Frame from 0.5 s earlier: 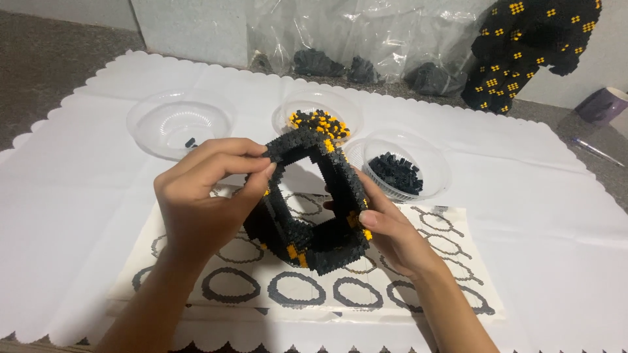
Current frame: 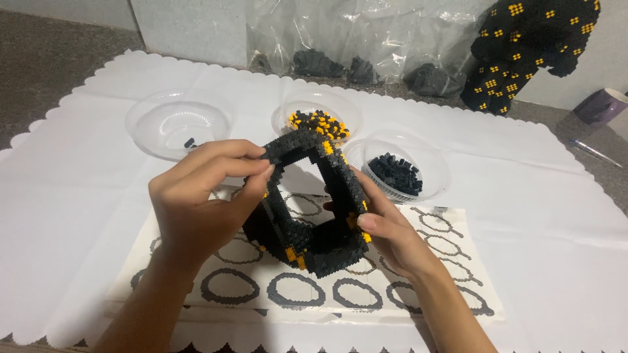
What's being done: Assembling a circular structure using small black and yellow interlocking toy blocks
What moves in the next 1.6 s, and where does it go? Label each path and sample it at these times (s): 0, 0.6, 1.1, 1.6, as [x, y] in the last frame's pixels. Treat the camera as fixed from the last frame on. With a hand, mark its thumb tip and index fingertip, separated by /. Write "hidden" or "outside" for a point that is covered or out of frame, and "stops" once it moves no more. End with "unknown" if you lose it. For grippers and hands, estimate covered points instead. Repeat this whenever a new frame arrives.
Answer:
small white plastic hammer tool: hidden [217, 225] [208, 184] [261, 155]
left hand: [261, 160]/[262, 167] [251, 174]/[257, 163] [187, 191]/[205, 207] [228, 188]/[260, 154]
right hand: [358, 218]/[342, 168] [362, 216]/[341, 169] [375, 215]/[347, 167] [371, 213]/[344, 169]

